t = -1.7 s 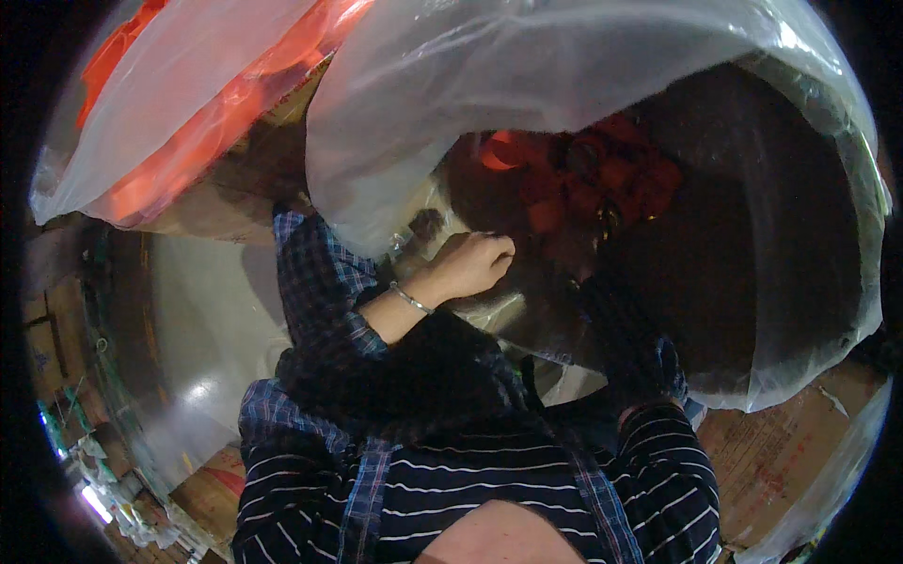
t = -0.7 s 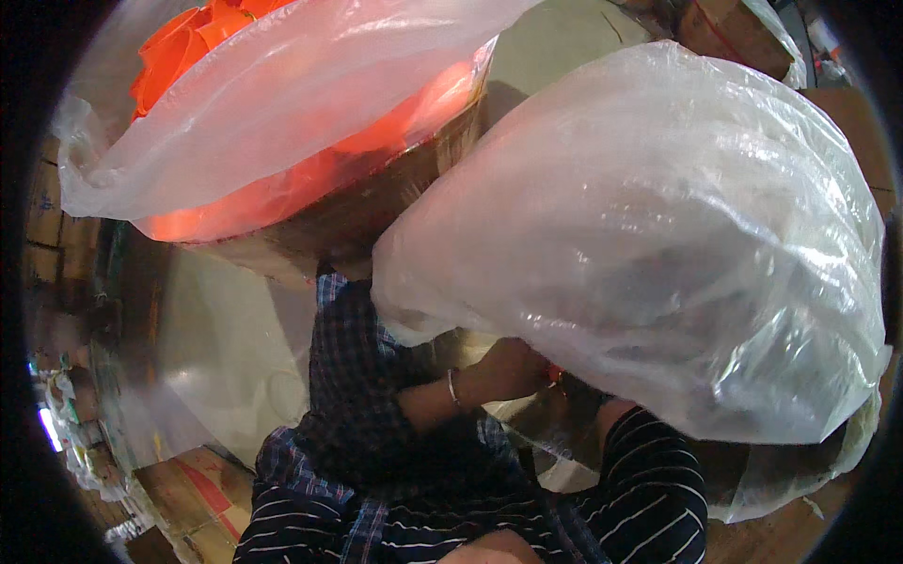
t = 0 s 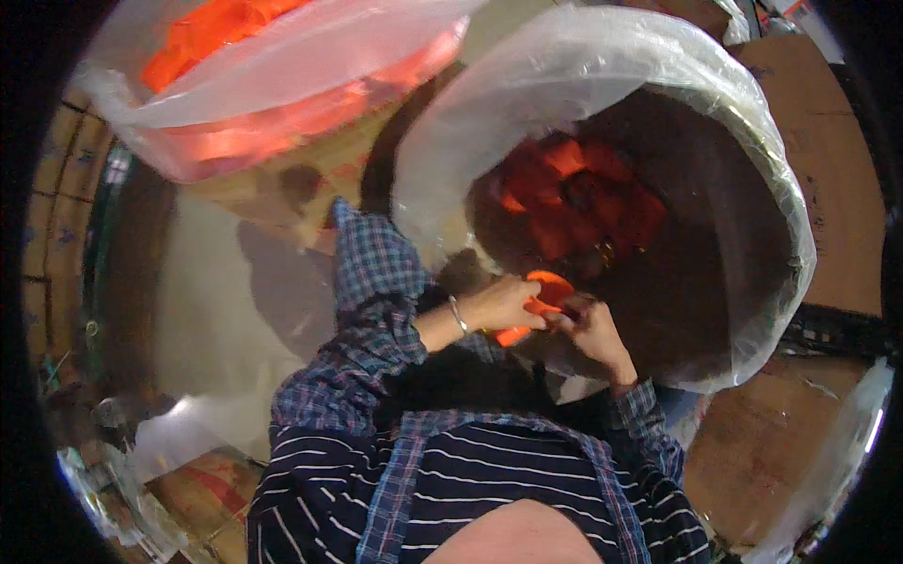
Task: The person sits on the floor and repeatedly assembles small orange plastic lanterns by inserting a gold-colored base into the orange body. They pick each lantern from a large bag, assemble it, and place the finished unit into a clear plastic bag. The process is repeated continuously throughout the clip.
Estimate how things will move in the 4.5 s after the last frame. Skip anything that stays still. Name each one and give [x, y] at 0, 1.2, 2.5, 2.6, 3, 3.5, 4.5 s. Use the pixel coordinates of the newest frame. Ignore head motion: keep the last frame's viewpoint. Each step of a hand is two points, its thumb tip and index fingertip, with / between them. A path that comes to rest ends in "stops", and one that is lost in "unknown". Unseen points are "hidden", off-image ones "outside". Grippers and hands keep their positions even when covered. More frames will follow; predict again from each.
orange plastic lantern body: [539, 300] hidden [512, 283] [511, 281] [540, 306] [559, 341] [553, 325]
gold lantern base: hidden hidden [556, 289] [559, 284] [568, 300] [588, 345] [578, 323]
left hand: [546, 322]/[525, 301] [528, 345]/[526, 331] [517, 271]/[510, 271] [514, 264]/[509, 262] [526, 267]/[544, 269] [553, 318]/[561, 311] [559, 300]/[563, 299]
right hand: [562, 310]/[562, 304] [527, 331]/[527, 315] [551, 310]/[554, 298] [555, 303]/[559, 292] [582, 288]/[581, 268] [557, 354]/[598, 304] [576, 322]/[580, 293]

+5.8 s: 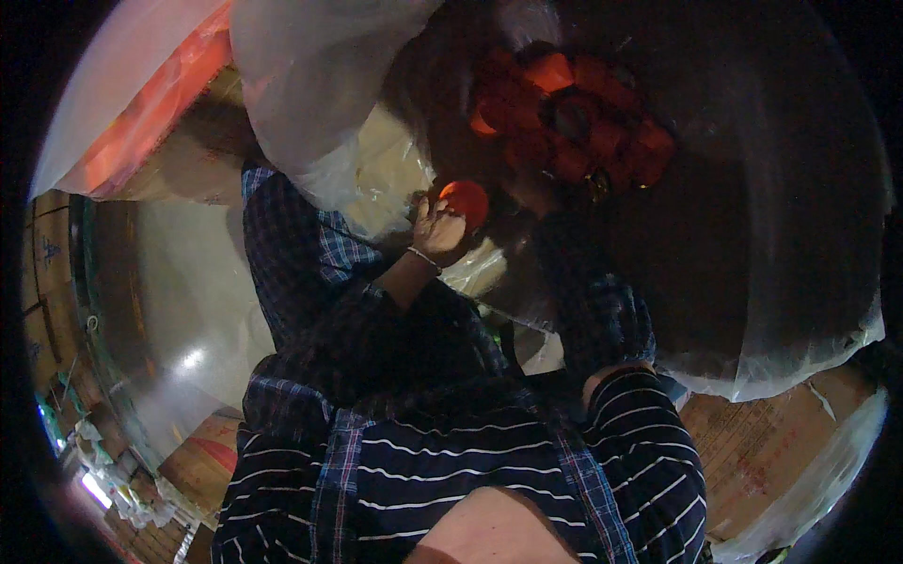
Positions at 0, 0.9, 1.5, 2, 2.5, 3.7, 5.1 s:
orange plastic lantern body: [463, 204] [497, 182] stops
orange plastic lantern body: hidden [460, 210] [497, 268] [504, 282] [489, 294] [465, 187] [487, 208]
gold lantern base: hidden [512, 213] [525, 267] [547, 284] [520, 299] hidden hidden
left hand: [467, 229]/[463, 207] [472, 189]/[455, 188] [498, 227]/[511, 220] [514, 283]/[518, 261] [489, 255]/[507, 256] [494, 207]/[483, 200] [509, 242]/[493, 239]
right hand: [509, 170]/[513, 148] [512, 220]/[513, 210] [537, 260]/[539, 222] [528, 288]/[539, 239] [514, 296]/[526, 254] [560, 209]/[563, 198] [547, 223]/[549, 210]

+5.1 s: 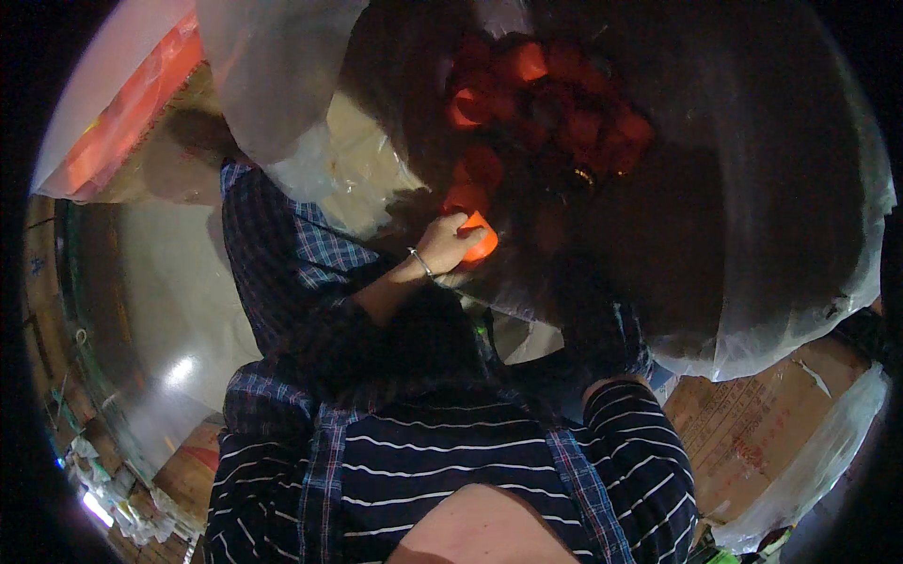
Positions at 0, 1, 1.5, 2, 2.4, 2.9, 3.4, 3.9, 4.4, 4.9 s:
orange plastic lantern body: [477, 237] [468, 282] [480, 251] [482, 254] [465, 242] [465, 201] stops
gold lantern base: hidden [494, 290] [493, 274] [492, 261] [492, 252] hidden hidden hidden hidden hidden
gold lantern base: hidden hidden hidden hidden hidden hidden hidden hidden [550, 217] [581, 180]
left hand: [486, 230]/[471, 229] [446, 241]/[467, 228] [486, 272]/[493, 259] [501, 295]/[492, 262] [459, 204]/[474, 203] [462, 205]/[456, 198] [489, 263]/[487, 248] [490, 265]/[486, 253] [485, 245]/[480, 241] [481, 263]/[478, 254]
right hand: [526, 212]/[528, 200] [471, 304]/[507, 245] [518, 247]/[502, 224] [529, 241]/[499, 230] [464, 265]/[503, 213] [538, 165]/[546, 164] [527, 139]/[535, 133] [569, 150]/[576, 151] [550, 187]/[553, 184] [597, 162]/[600, 161]

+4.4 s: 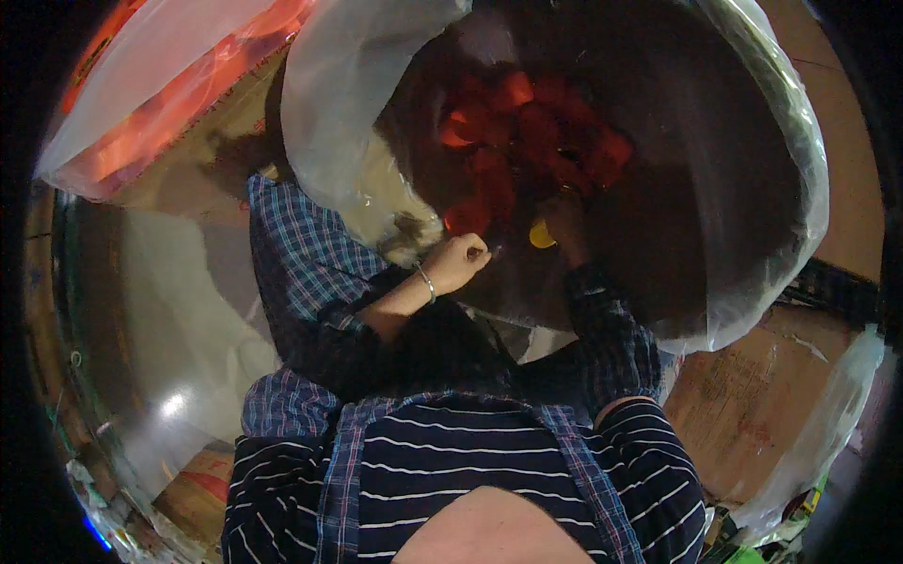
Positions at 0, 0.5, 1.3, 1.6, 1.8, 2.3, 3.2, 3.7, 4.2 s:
orange plastic lantern body: hidden hidden [525, 210] [502, 235] [509, 245] [502, 226] [502, 251] [494, 261] [519, 266]
gold lantern base: [543, 233] [569, 197] [568, 269] [540, 287] [549, 286] [568, 276] [522, 270] [518, 278] [538, 292]
left hand: [487, 257]/[482, 254] [484, 275]/[480, 267] [465, 197]/[482, 212] [502, 230]/[498, 200] [498, 238]/[494, 206] [467, 214]/[485, 204] [479, 227]/[499, 226] [496, 241]/[505, 231] [534, 319]/[513, 250]
right hand: [541, 205]/[544, 202] [583, 179]/[586, 178] [565, 226]/[551, 219] [543, 241]/[529, 242] [549, 244]/[534, 244] [584, 237]/[569, 242] [489, 265]/[535, 220] [548, 222]/[516, 225] [575, 233]/[532, 243]

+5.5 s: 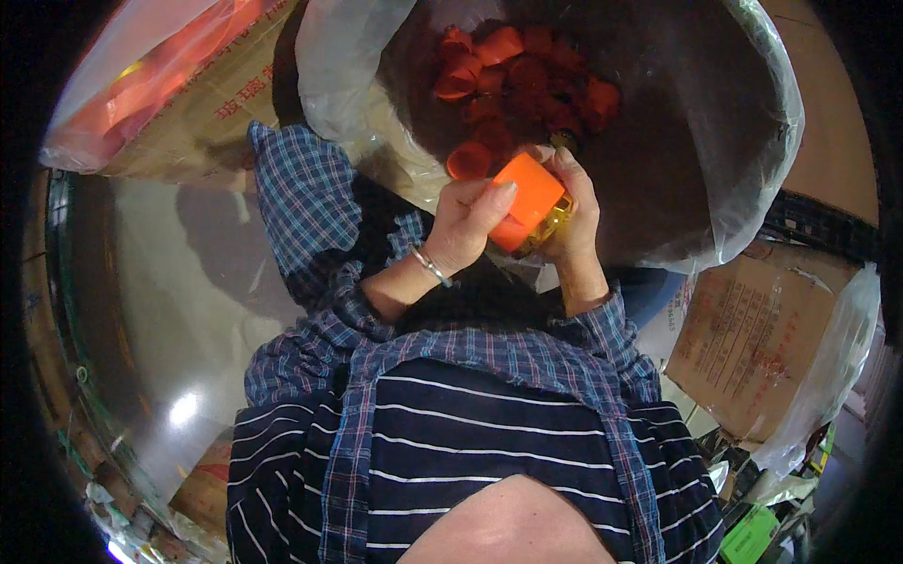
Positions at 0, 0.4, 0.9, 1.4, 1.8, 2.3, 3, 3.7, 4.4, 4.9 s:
orange plastic lantern body: [522, 199] [515, 185] [511, 174] [487, 160] [522, 198] [522, 152] [534, 216] [534, 202] [519, 183] [526, 227]
gold lantern base: [547, 226] [558, 189] [550, 168] [514, 181] [530, 226] [525, 181] [544, 254] [546, 234] [546, 207] [538, 259]
left hand: [502, 191]/[516, 203] [539, 214]/[530, 182] [494, 141]/[514, 149] [522, 193]/[496, 148] [535, 238]/[520, 164] [513, 196]/[486, 140] [540, 265]/[512, 198] [543, 260]/[508, 184] [544, 240]/[512, 162] [541, 274]/[526, 200]
right hand: [566, 153]/[525, 152] [569, 153]/[526, 151] [533, 157]/[537, 145] [545, 152]/[529, 149] [563, 172]/[533, 167] [515, 195]/[551, 148] [583, 185]/[550, 168] [617, 174]/[562, 160] [579, 170]/[541, 158] [565, 184]/[527, 190]

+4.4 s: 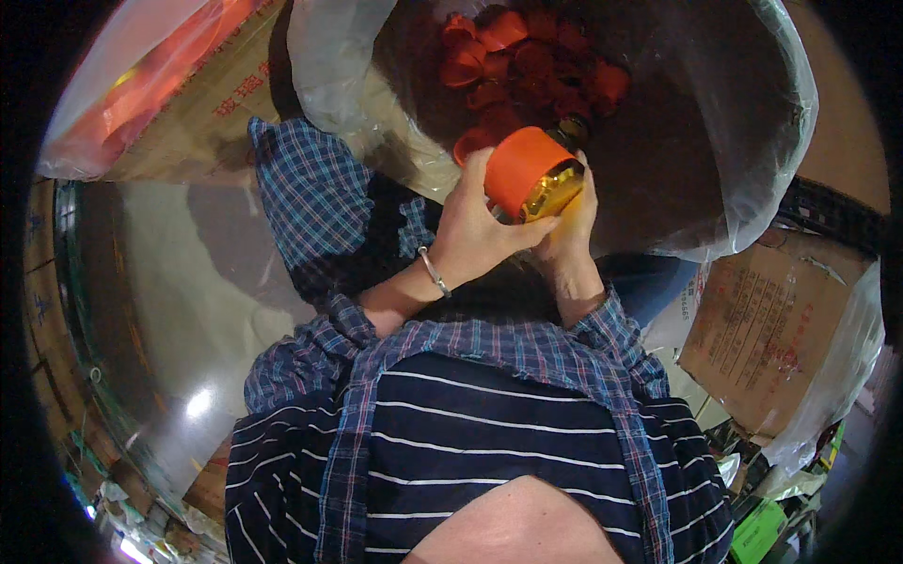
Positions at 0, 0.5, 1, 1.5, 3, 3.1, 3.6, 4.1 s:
orange plastic lantern body: [525, 169] [532, 214] [540, 204] [505, 191] [457, 87] [457, 87] hidden hidden
gold lantern base: [553, 193] [544, 247] [574, 225] [539, 181] hidden hidden hidden hidden
orange plastic lantern body: hidden hidden hidden hidden hidden hidden [501, 168] [489, 140]
left hand: [551, 228]/[516, 147] [547, 263]/[531, 186] [551, 246]/[549, 189] [497, 159]/[511, 163] [500, 186]/[496, 181] [501, 183]/[497, 177] [491, 133]/[505, 132] [499, 157]/[490, 115]
right hand: [587, 155]/[547, 143] [570, 169]/[532, 175] [580, 153]/[547, 154] [511, 176]/[531, 159] [554, 117]/[561, 114] [555, 119]/[561, 115] [528, 162]/[522, 167] [555, 179]/[543, 172]

